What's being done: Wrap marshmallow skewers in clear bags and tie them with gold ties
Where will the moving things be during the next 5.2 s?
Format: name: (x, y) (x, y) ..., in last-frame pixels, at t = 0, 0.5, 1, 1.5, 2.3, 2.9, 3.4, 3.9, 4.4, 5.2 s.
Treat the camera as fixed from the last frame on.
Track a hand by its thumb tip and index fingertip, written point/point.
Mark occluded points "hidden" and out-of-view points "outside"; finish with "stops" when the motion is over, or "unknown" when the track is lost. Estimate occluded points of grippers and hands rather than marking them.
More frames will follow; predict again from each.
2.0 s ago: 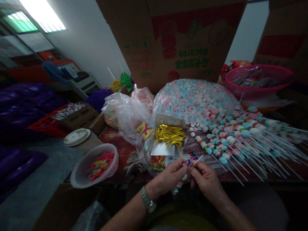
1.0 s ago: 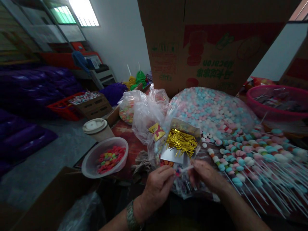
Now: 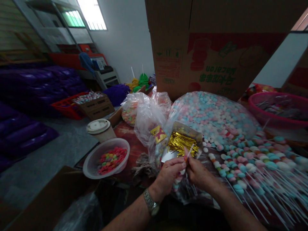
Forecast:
marshmallow skewer in clear bag: (181, 173) (190, 176) (182, 196) (185, 165) (177, 194) (194, 193) (204, 211) (240, 222) hidden hidden
gold twist tie: (187, 160) (193, 170) (194, 179) (188, 175) (188, 171) hidden hidden hidden hidden hidden
clear printed candy bag: hidden hidden hidden hidden hidden hidden hidden (202, 181) (203, 177) (207, 174)
left hand: (187, 165)/(186, 166) (195, 171)/(194, 175) (194, 183)/(192, 186) (175, 155)/(183, 157) (181, 164)/(185, 174) (200, 197)/(204, 201) (206, 222)/(206, 221) (236, 222)/(234, 212) (200, 172)/(198, 176) (200, 178)/(200, 175)
right hand: (185, 166)/(178, 150) (196, 171)/(189, 156) (192, 183)/(189, 190) (191, 178)/(187, 181) (191, 172)/(190, 181) (210, 194)/(199, 179) (219, 221)/(213, 225) outside outside/(280, 226) (208, 180)/(208, 186)

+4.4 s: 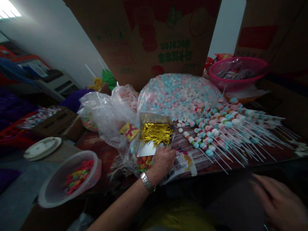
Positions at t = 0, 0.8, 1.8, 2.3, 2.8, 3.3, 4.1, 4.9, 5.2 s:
clear printed candy bag: (177, 158) (175, 156) (168, 156) (172, 159) (167, 154) (174, 157) (166, 155) (159, 158) (161, 160)
pastel marshmallow skewer: (191, 140) (191, 140) (202, 138) (190, 136) (200, 150) (197, 161) (170, 157) (161, 157) (164, 159)
left hand: (175, 155)/(174, 159) (171, 162)/(171, 159) (164, 160)/(164, 162) (170, 162)/(169, 165) (156, 159)/(161, 161) (164, 156)/(165, 156) (162, 136)/(165, 138) (175, 153)/(189, 165) (160, 176)/(162, 160)
right hand: (239, 180)/(237, 172) (177, 160)/(179, 165) (204, 155)/(200, 151) (184, 154)/(188, 162) (221, 163)/(214, 158) (228, 167)/(216, 163) (184, 171)/(178, 173) (181, 162)/(177, 167) (190, 159)/(193, 172)

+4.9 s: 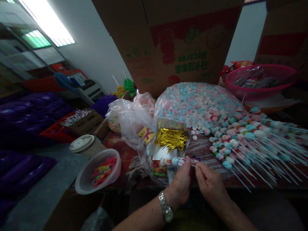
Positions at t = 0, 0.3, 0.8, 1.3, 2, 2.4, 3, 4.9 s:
clear printed candy bag: (176, 162) (179, 163) (172, 178) (163, 195) (150, 173) (158, 171) (168, 179) hidden
pastel marshmallow skewer: (177, 162) (180, 163) (172, 178) (163, 195) (150, 173) (158, 171) (168, 179) hidden
gold twist tie: hidden hidden hidden hidden (173, 146) (171, 151) (175, 163) hidden
left hand: (192, 158)/(206, 173) (178, 179)/(180, 163) (184, 171)/(186, 182) (177, 196)/(172, 199) (154, 163)/(157, 165) (163, 159)/(165, 160) (173, 164)/(174, 170) (192, 157)/(191, 158)
right hand: (197, 168)/(193, 174) (208, 166)/(211, 181) (193, 170)/(188, 163) (184, 188)/(178, 185) (174, 147)/(173, 149) (174, 152)/(169, 152) (174, 164)/(172, 154) (262, 182)/(260, 172)

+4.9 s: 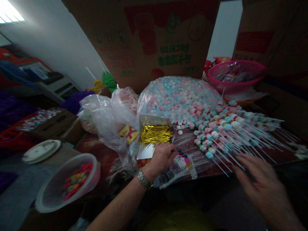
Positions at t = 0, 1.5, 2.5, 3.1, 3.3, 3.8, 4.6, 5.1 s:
clear printed candy bag: (178, 159) (175, 158) (179, 163) (165, 152) (169, 152) (170, 151) (161, 152) (158, 153)
pastel marshmallow skewer: hidden hidden hidden (206, 127) (198, 147) (197, 151) (166, 156) (162, 156)
left hand: (176, 153)/(176, 154) (166, 161)/(168, 164) (179, 164)/(175, 169) (153, 158)/(158, 161) (157, 156)/(160, 161) (157, 154)/(159, 160) (166, 143)/(165, 137) (146, 133)/(154, 130)
right hand: (237, 168)/(235, 160) (215, 127)/(215, 127) (184, 157)/(188, 167) (221, 136)/(214, 131) (224, 153)/(212, 144) (227, 160)/(215, 148) (176, 172)/(181, 183) (173, 169)/(180, 183)

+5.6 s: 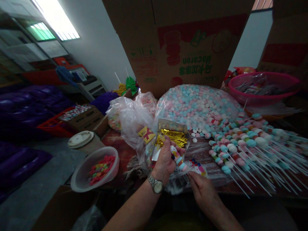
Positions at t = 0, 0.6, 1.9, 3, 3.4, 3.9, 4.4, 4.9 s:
clear printed candy bag: (175, 155) (176, 150) (176, 153) (172, 189) (178, 190) (155, 178) (165, 169) (169, 175)
pastel marshmallow skewer: (178, 158) (177, 152) (176, 153) (172, 189) (178, 190) (155, 178) (165, 169) (169, 175)
gold twist tie: hidden hidden hidden hidden hidden (177, 144) (165, 157) (173, 162)
left hand: (166, 134)/(173, 144) (182, 145)/(184, 146) (177, 143)/(181, 152) (183, 173)/(181, 181) (175, 193)/(179, 191) (160, 167)/(161, 170) (167, 163)/(170, 166) (172, 163)/(173, 171)
right hand: (188, 178)/(183, 180) (187, 169)/(185, 178) (190, 170)/(185, 171) (184, 180)/(174, 171) (179, 197)/(185, 214) (178, 146)/(176, 149) (169, 164)/(163, 157) (175, 166)/(179, 149)

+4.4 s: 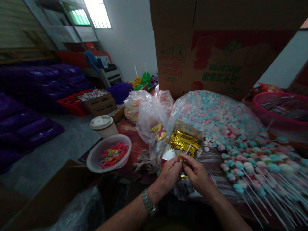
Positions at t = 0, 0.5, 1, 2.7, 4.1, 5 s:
clear printed candy bag: (179, 169) (183, 176) (186, 177) (181, 168) hidden hidden
pastel marshmallow skewer: (179, 169) (183, 176) (186, 177) (181, 168) hidden hidden
gold twist tie: (180, 157) (188, 165) (190, 168) (188, 177) hidden hidden
clear printed candy bag: hidden hidden hidden hidden (203, 174) (211, 179)
left hand: (182, 164)/(184, 168) (188, 165)/(187, 174) (189, 167)/(189, 175) (167, 158)/(193, 171) (202, 167)/(199, 169) (206, 186)/(206, 189)
right hand: (184, 165)/(178, 157) (190, 169)/(195, 153) (196, 172)/(195, 177) (186, 178)/(187, 189) outside/(286, 219) (213, 187)/(211, 191)

